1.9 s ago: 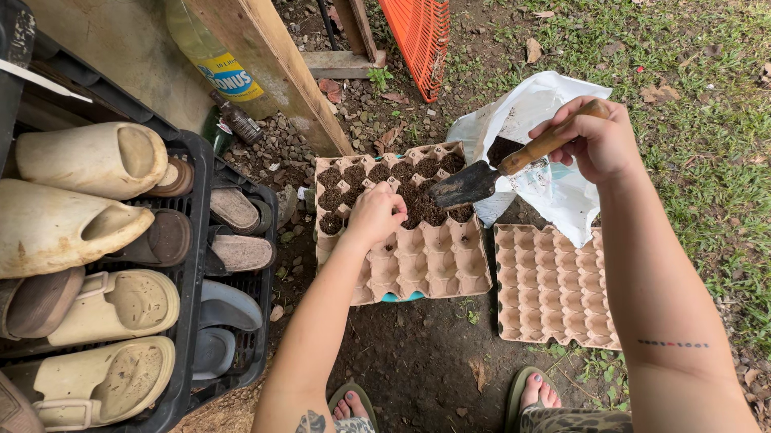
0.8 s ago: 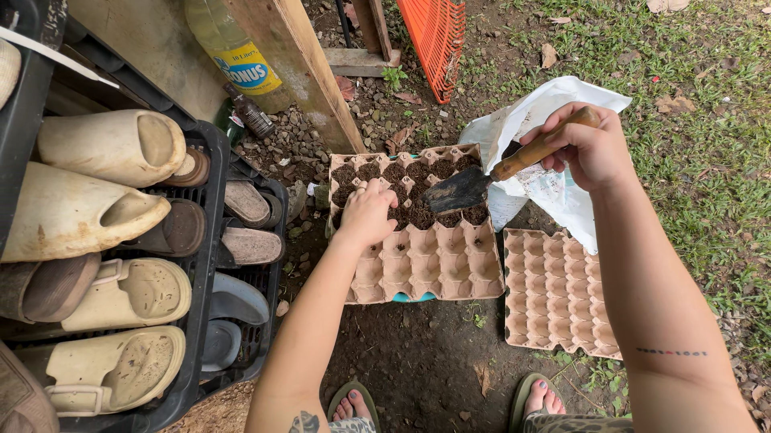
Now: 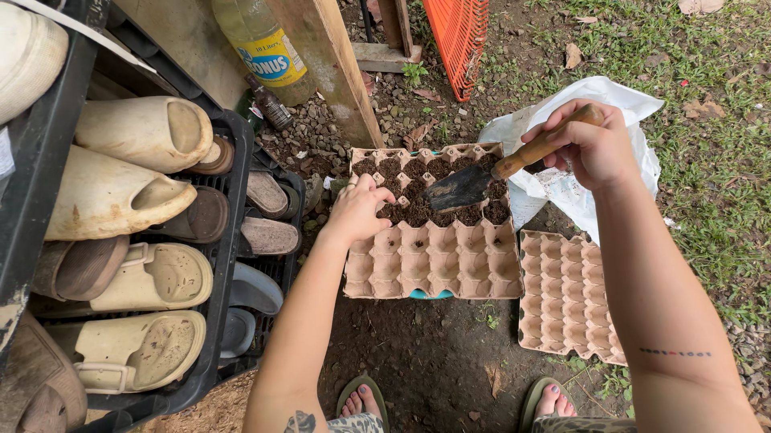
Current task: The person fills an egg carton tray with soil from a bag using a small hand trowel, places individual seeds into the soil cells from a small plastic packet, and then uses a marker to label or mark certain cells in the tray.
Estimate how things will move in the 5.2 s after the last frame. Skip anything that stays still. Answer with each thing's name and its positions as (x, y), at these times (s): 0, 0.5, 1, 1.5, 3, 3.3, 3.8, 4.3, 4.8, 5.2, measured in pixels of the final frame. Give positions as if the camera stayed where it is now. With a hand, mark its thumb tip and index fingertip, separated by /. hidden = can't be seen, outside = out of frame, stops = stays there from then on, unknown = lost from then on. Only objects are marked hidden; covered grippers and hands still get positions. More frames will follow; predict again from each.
hand trowel with wooden handle: (501, 170) (492, 168) (478, 167) (457, 171) (452, 177) (493, 161) (654, 151) (554, 169) (588, 173) (637, 170)
left hand: (387, 226)/(390, 203) (384, 220)/(386, 216) (354, 217)/(354, 207) (356, 219)/(356, 215) (384, 214)/(382, 209) (382, 204)/(387, 202) (488, 192)/(499, 176) (509, 191)/(504, 156) (505, 186)/(498, 151) (508, 183)/(504, 154)
right hand: (555, 137)/(556, 127) (546, 134)/(547, 125) (531, 136)/(531, 125) (501, 139)/(500, 131) (480, 167)/(476, 154) (538, 145)/(537, 128) (698, 120)/(701, 110) (568, 160)/(570, 158) (643, 175)/(646, 172) (728, 169)/(731, 160)

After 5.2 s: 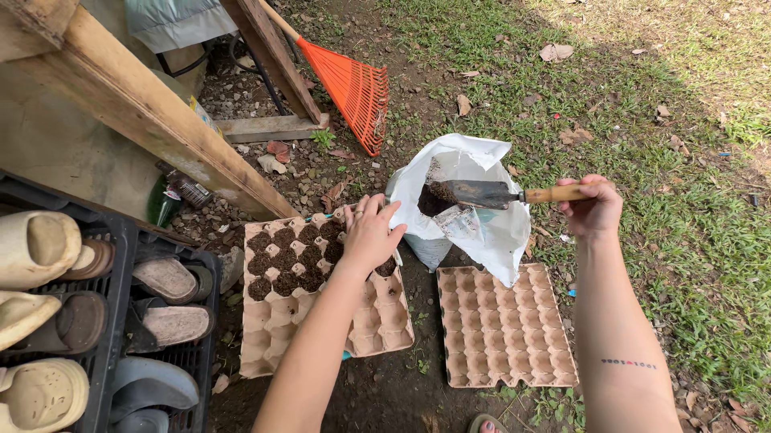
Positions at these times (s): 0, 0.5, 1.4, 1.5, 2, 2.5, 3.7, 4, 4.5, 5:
hand trowel with wooden handle: (520, 196) (454, 202) (398, 221) (393, 226) (389, 228) (391, 228) (477, 188) (445, 197) (471, 207) (510, 204)
left hand: (401, 228)/(394, 202) (307, 247)/(306, 252) (308, 273)/(316, 255) (312, 279)/(319, 260) (323, 273)/(322, 264) (342, 280)/(342, 261) (389, 242)/(381, 240) (405, 241)/(407, 218) (405, 242)/(393, 209) (381, 240)/(386, 221)
right hand: (588, 186)/(588, 178) (518, 173)/(513, 164) (449, 187)/(445, 176) (442, 192)/(438, 179) (436, 194)/(431, 182) (429, 191)/(430, 185) (495, 168)/(498, 162) (442, 200)/(447, 195) (507, 207)/(514, 203) (577, 191)/(580, 186)

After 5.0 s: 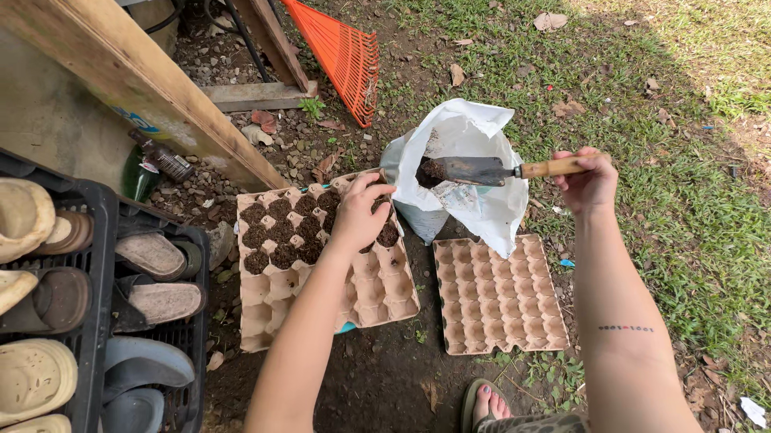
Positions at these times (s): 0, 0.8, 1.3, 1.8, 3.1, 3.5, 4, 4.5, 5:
hand trowel with wooden handle: (516, 172) (427, 194) (425, 200) (430, 203) (437, 190) stops
left hand: (387, 207)/(392, 188) (371, 239)/(373, 229) (359, 233)/(362, 219) (347, 226)/(352, 227) (247, 226)/(243, 219) (280, 254)/(286, 232) (283, 258)/(294, 246) (276, 245)/(280, 248) (264, 236)/(245, 216)
right hand: (584, 158)/(587, 153) (464, 155)/(465, 147) (450, 173)/(453, 162) (459, 177)/(456, 165) (467, 170)/(470, 151) (352, 261)/(341, 224) (323, 261)/(313, 234) (323, 266)/(313, 232) (310, 246)/(293, 225)

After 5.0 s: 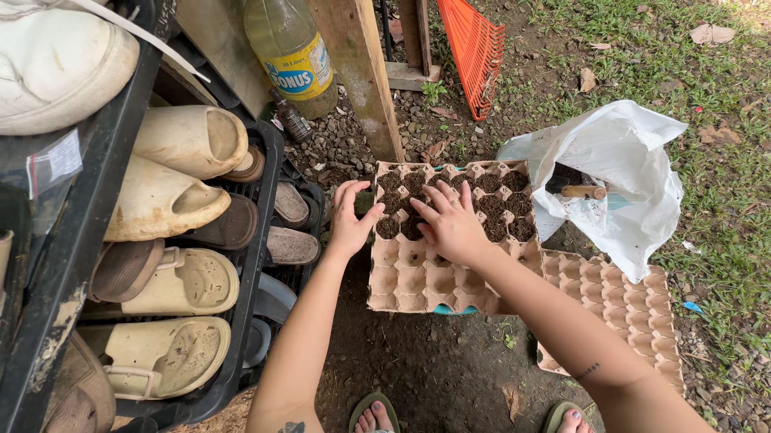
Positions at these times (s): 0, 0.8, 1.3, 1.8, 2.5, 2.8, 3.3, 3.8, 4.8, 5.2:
left hand: (381, 208)/(366, 186) (377, 201)/(363, 217) (378, 210)/(372, 195) (381, 209)/(377, 206) (409, 197)/(404, 185) (417, 200)/(419, 197) (440, 190)/(444, 190) (391, 146)/(385, 155) outside outside
right hand: (424, 226)/(413, 203) (420, 217)/(402, 205) (424, 220)/(401, 196) (431, 205)/(427, 197) (494, 200)/(487, 185) (491, 193)/(504, 194) (465, 195)/(469, 189) (410, 106)/(403, 97) outside outside

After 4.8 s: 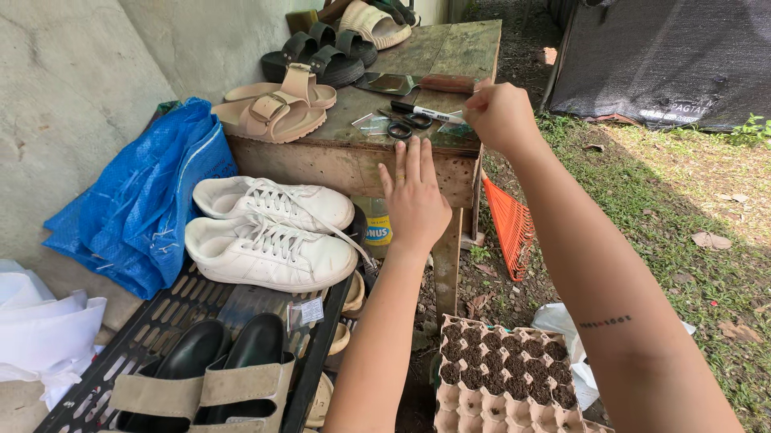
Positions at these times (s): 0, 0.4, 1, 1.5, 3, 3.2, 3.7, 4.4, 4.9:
small clear zip packet of dark seeds: (455, 129) (460, 126) (464, 118) (500, 165) (562, 377) (557, 374) (561, 373) (568, 378) (566, 378)
small clear zip seed packet with red strip: (458, 124) (463, 120) (465, 110) (501, 146) (599, 346) (607, 363) (585, 360) (587, 367) (586, 367)
left hand: (433, 191)/(423, 140) (433, 189)/(425, 143) (438, 188)/(429, 139) (434, 202)/(423, 152) (543, 375)/(540, 356) (538, 370)/(536, 352) (557, 379)/(558, 364) (558, 380)/(555, 371) (560, 380)/(557, 371)
right hand: (472, 106)/(469, 99) (449, 130)/(480, 106) (467, 112)/(472, 103) (521, 170)/(533, 159) (612, 344)/(615, 336) (616, 356)/(604, 352) (589, 371)/(587, 365) (590, 381)/(585, 372) (589, 378)/(587, 374)

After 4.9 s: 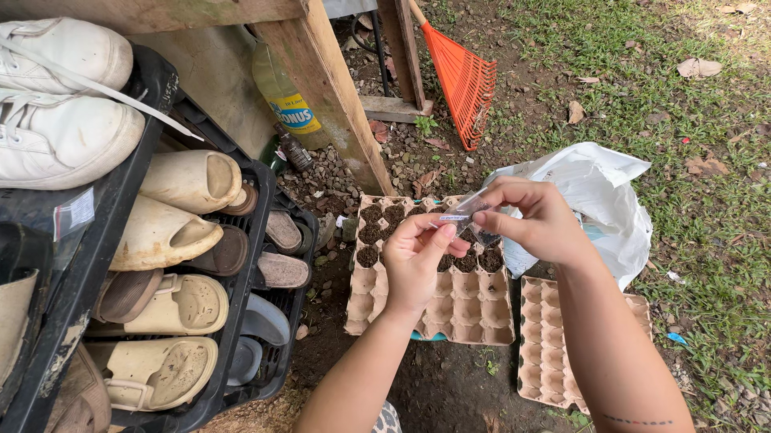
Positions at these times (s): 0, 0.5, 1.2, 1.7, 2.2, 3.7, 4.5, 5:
small clear zip packet of dark seeds: (454, 225) (459, 224) (428, 213) (435, 215) (448, 230) (429, 224) (425, 223) (420, 214)
small clear zip seed packet with red strip: (476, 209) (480, 218) (470, 203) (465, 200) (449, 199) (445, 203) (433, 211) (447, 200)
left hand: (448, 228)/(448, 220) (440, 226)/(446, 221) (414, 214)/(416, 195) (426, 217)/(432, 209) (436, 219)/(438, 218) (407, 210)/(424, 215) (408, 214)/(415, 209) (404, 219)/(411, 202)
right hand: (479, 221)/(478, 217) (485, 222)/(483, 227) (482, 210)/(466, 202) (480, 212)/(464, 190) (474, 215)/(455, 180) (467, 205)/(460, 175) (455, 214)/(444, 183) (470, 201)/(470, 183)

